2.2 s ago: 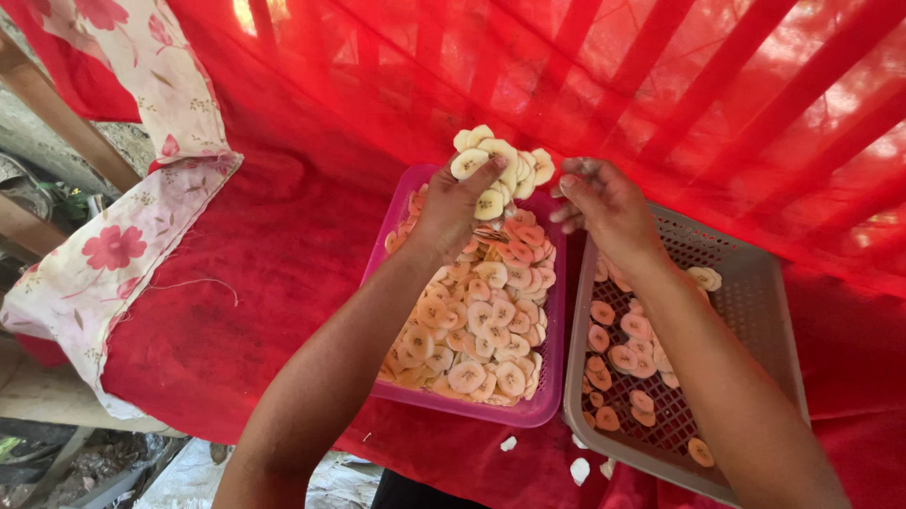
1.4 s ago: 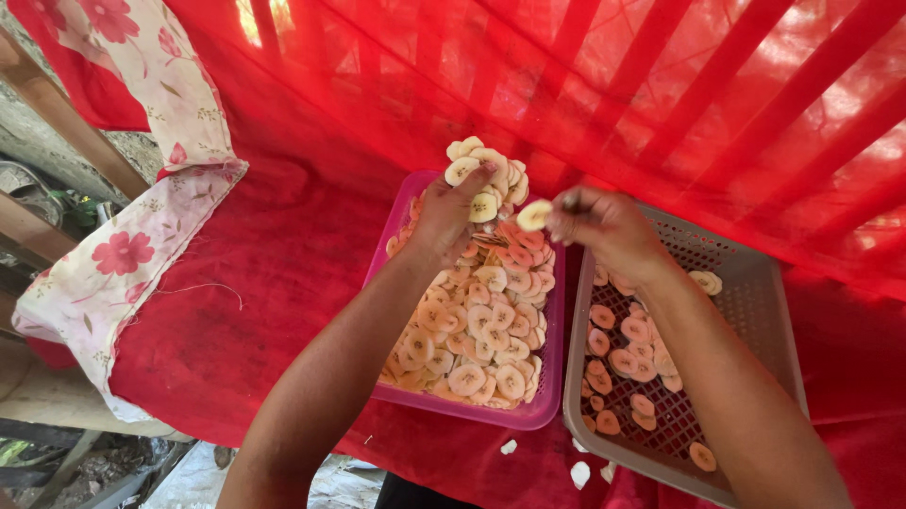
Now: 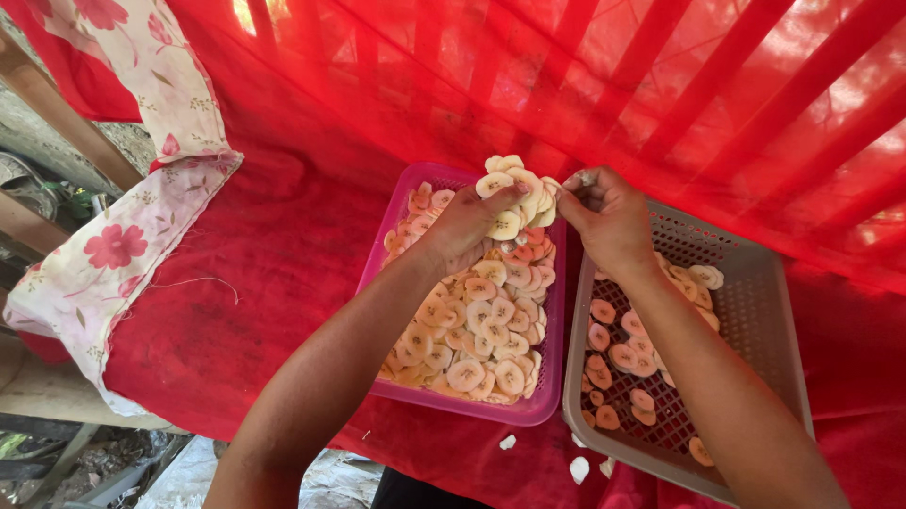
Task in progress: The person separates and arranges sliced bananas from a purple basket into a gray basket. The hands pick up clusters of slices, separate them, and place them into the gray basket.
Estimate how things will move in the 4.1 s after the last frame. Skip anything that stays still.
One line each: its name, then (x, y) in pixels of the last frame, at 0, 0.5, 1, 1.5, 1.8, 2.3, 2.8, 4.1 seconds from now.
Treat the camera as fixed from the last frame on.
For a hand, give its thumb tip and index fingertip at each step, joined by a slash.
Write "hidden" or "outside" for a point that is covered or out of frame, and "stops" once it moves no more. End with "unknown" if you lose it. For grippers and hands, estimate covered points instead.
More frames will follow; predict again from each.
bunch of banana slices: (518, 195) (487, 171) (503, 184) (503, 183) (499, 181) (499, 183) (494, 184) (511, 195)
banana slice: (551, 189) (529, 226) hidden hidden hidden hidden hidden hidden
banana slice: hidden hidden (537, 204) (544, 204) (556, 196) hidden hidden hidden
left hand: (521, 182)/(531, 190) (483, 157)/(495, 168) (507, 171)/(516, 184) (509, 171)/(520, 182) (505, 174)/(514, 179) (505, 169)/(514, 182) (477, 156)/(507, 173) (499, 169)/(531, 185)
right hand: (561, 195)/(569, 191) (545, 220)/(543, 220) (548, 209)/(552, 193) (555, 202)/(559, 201) (570, 191)/(563, 188) (539, 226)/(551, 194) (538, 236)/(540, 232) (535, 219)/(540, 210)

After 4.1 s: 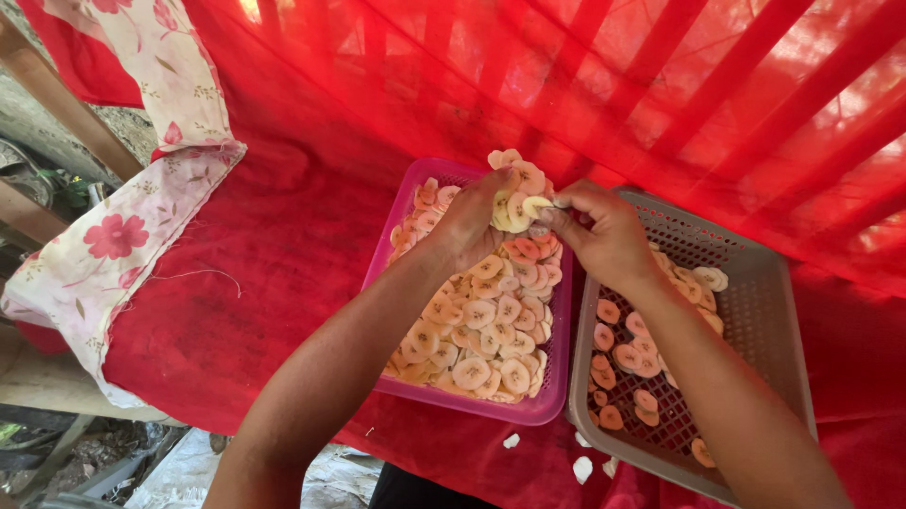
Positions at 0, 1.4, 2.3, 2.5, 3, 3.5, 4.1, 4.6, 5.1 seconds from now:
bunch of banana slices: (518, 191) (523, 189) (527, 213) (528, 215) (523, 195) (520, 189) (523, 201) stops
left hand: (506, 165)/(539, 181) (498, 159)/(539, 174) (516, 173)/(557, 196) (516, 175)/(558, 201) (507, 163)/(543, 186) (505, 157)/(538, 179) (517, 169)/(541, 197) (520, 173)/(542, 199) (525, 175)/(545, 202)
right hand: (542, 216)/(547, 207) (549, 208)/(548, 203) (534, 226)/(537, 193) (534, 226)/(538, 189) (556, 208)/(553, 203) (544, 210)/(541, 199) (545, 234)/(542, 191) stops

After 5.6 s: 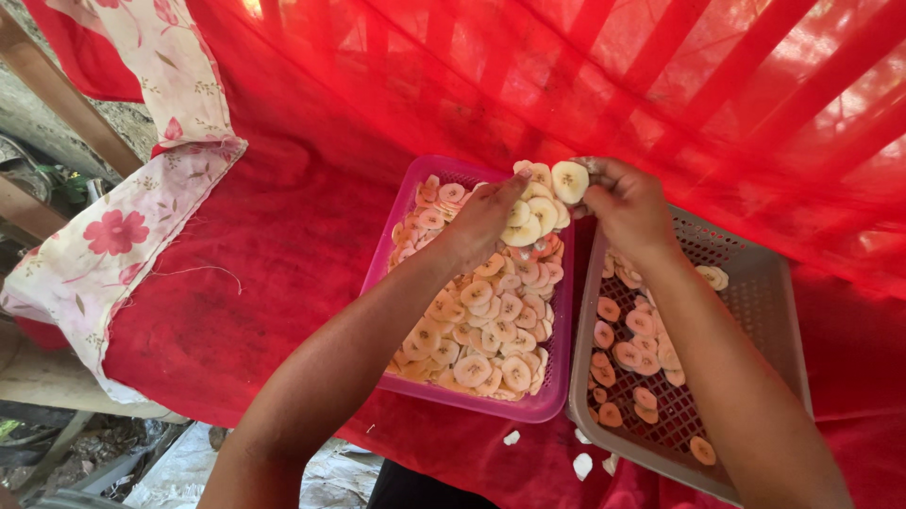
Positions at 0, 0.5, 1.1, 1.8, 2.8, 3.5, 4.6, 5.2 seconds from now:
bunch of banana slices: (534, 204) (521, 195) (520, 192) (525, 198) (521, 190) (517, 187) (520, 191) (517, 182)
banana slice: (569, 181) (577, 177) (516, 254) hidden hidden hidden hidden hidden
banana slice: hidden hidden hidden hidden (527, 204) (532, 203) (505, 348) (505, 348)
banana slice: hidden hidden hidden hidden hidden hidden (534, 196) (534, 236)
left hand: (526, 174)/(547, 198) (500, 157)/(534, 177) (496, 155)/(540, 182) (512, 163)/(549, 192) (505, 157)/(543, 171) (514, 169)/(540, 182) (507, 161)/(546, 185) (501, 160)/(531, 175)
right hand: (582, 186)/(567, 167) (600, 180)/(591, 167) (536, 250)/(511, 235) (527, 238)/(524, 201) (532, 239)/(526, 205) (552, 202)/(548, 200) (555, 203)/(552, 189) (554, 225)/(548, 217)

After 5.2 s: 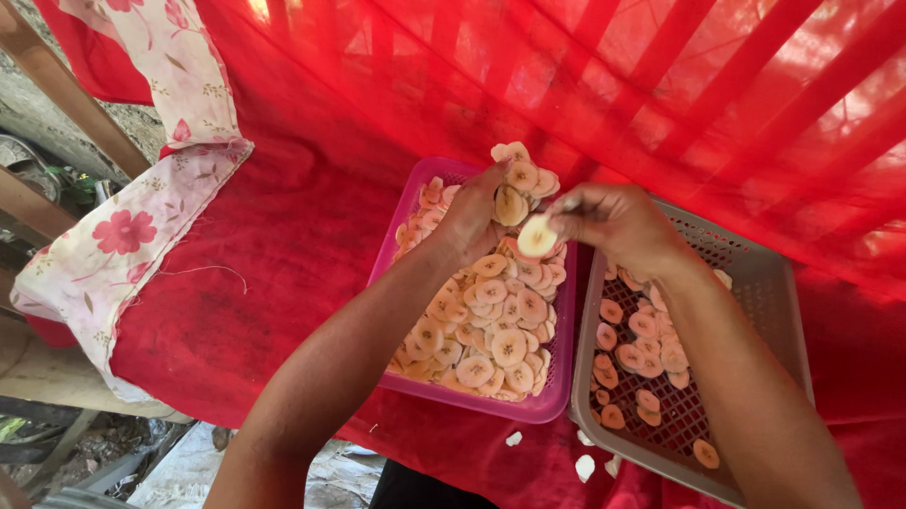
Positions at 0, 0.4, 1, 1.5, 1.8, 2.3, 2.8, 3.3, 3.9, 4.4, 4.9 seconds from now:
bunch of banana slices: (520, 182) (521, 185) (528, 202) (535, 202) (513, 182) (531, 205) (529, 208) (535, 206) (509, 178) (516, 190) (521, 195)
banana slice: hidden hidden hidden (557, 184) (529, 249) hidden hidden hidden hidden hidden hidden
banana slice: hidden hidden hidden hidden hidden (539, 182) (539, 187) (560, 173) (567, 168) hidden hidden
left hand: (504, 161)/(533, 176) (506, 159)/(539, 174) (518, 168)/(555, 193) (531, 182)/(551, 193) (499, 156)/(527, 170) (514, 169)/(555, 197) (520, 170)/(557, 198) (525, 173)/(552, 194) (492, 149)/(526, 165) (507, 161)/(533, 180) (517, 166)/(540, 181)
right hand: (556, 225)/(550, 217) (548, 218)/(548, 193) (552, 203)/(553, 190) (570, 184)/(568, 186) (550, 228)/(542, 225) (545, 212)/(560, 180) (543, 207)/(555, 188) (574, 179)/(573, 172) (586, 172)/(586, 168) (552, 211)/(555, 187) (542, 222)/(549, 190)

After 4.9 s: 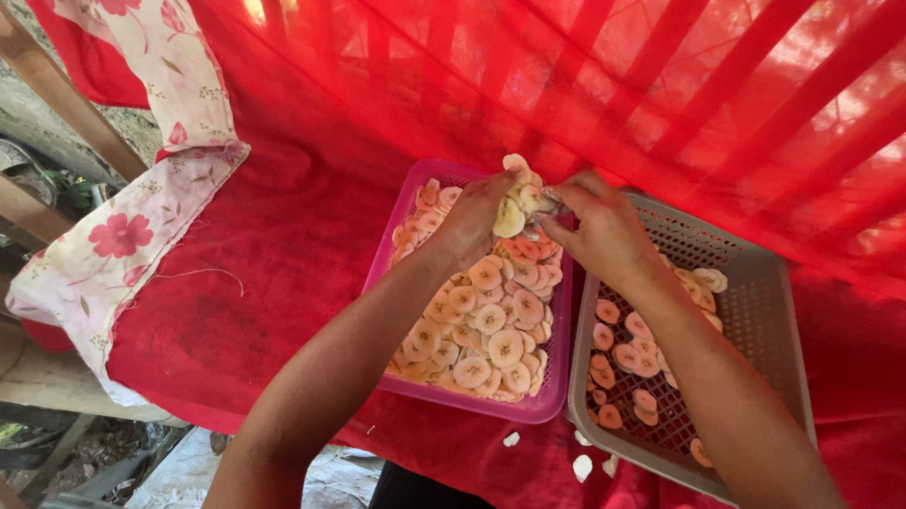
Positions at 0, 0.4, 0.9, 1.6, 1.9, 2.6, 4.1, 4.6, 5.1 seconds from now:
bunch of banana slices: (520, 197) (519, 198) (509, 190) (517, 198) (519, 201) (514, 202) (523, 211) (526, 224) (531, 220)
left hand: (515, 167)/(538, 182) (519, 175)/(538, 187) (522, 184)/(530, 184) (509, 169)/(529, 188) (514, 171)/(538, 191) (493, 165)/(530, 178) (505, 181)/(536, 196) (518, 189)/(547, 212) (523, 193)/(548, 211)
right hand: (540, 223)/(547, 191) (553, 200)/(556, 193) (562, 189)/(558, 190) (548, 224)/(549, 194) (553, 199)/(552, 195) (547, 228)/(535, 219) (551, 246)/(536, 233) (549, 226)/(550, 198) (567, 190)/(571, 184)

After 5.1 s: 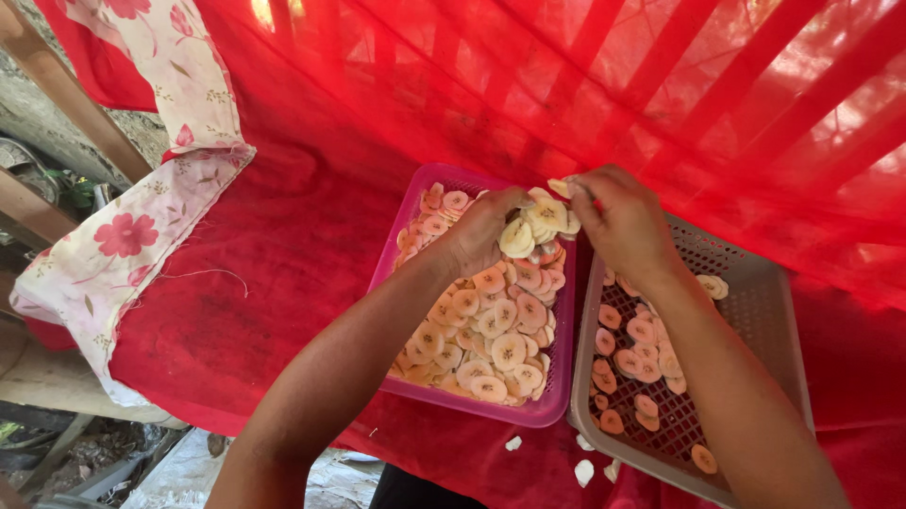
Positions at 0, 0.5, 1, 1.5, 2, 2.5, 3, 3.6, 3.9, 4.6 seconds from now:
bunch of banana slices: (535, 221) (523, 209) (526, 218) (526, 218) (525, 209) (500, 178) (515, 198) (505, 201) (513, 204) (521, 212)
banana slice: (561, 188) (520, 278) hidden hidden hidden hidden hidden hidden hidden hidden
banana slice: hidden hidden hidden (543, 197) (559, 175) (484, 267) (484, 267) (484, 267) hidden hidden
banana slice: hidden hidden hidden hidden hidden (521, 169) (546, 198) hidden hidden hidden
left hand: (528, 194)/(552, 212) (512, 179)/(531, 192) (519, 185)/(545, 205) (519, 182)/(550, 202) (541, 197)/(550, 200) (509, 165)/(514, 162) (537, 192)/(540, 189) (483, 158)/(527, 184) (491, 167)/(531, 190) (520, 169)/(538, 198)
right hand: (572, 191)/(575, 185) (555, 234)/(543, 220) (552, 232)/(552, 199) (562, 201)/(558, 203) (577, 181)/(570, 184) (544, 238)/(529, 227) (562, 199)/(560, 193) (542, 252)/(539, 243) (518, 249)/(527, 209) (533, 229)/(531, 218)

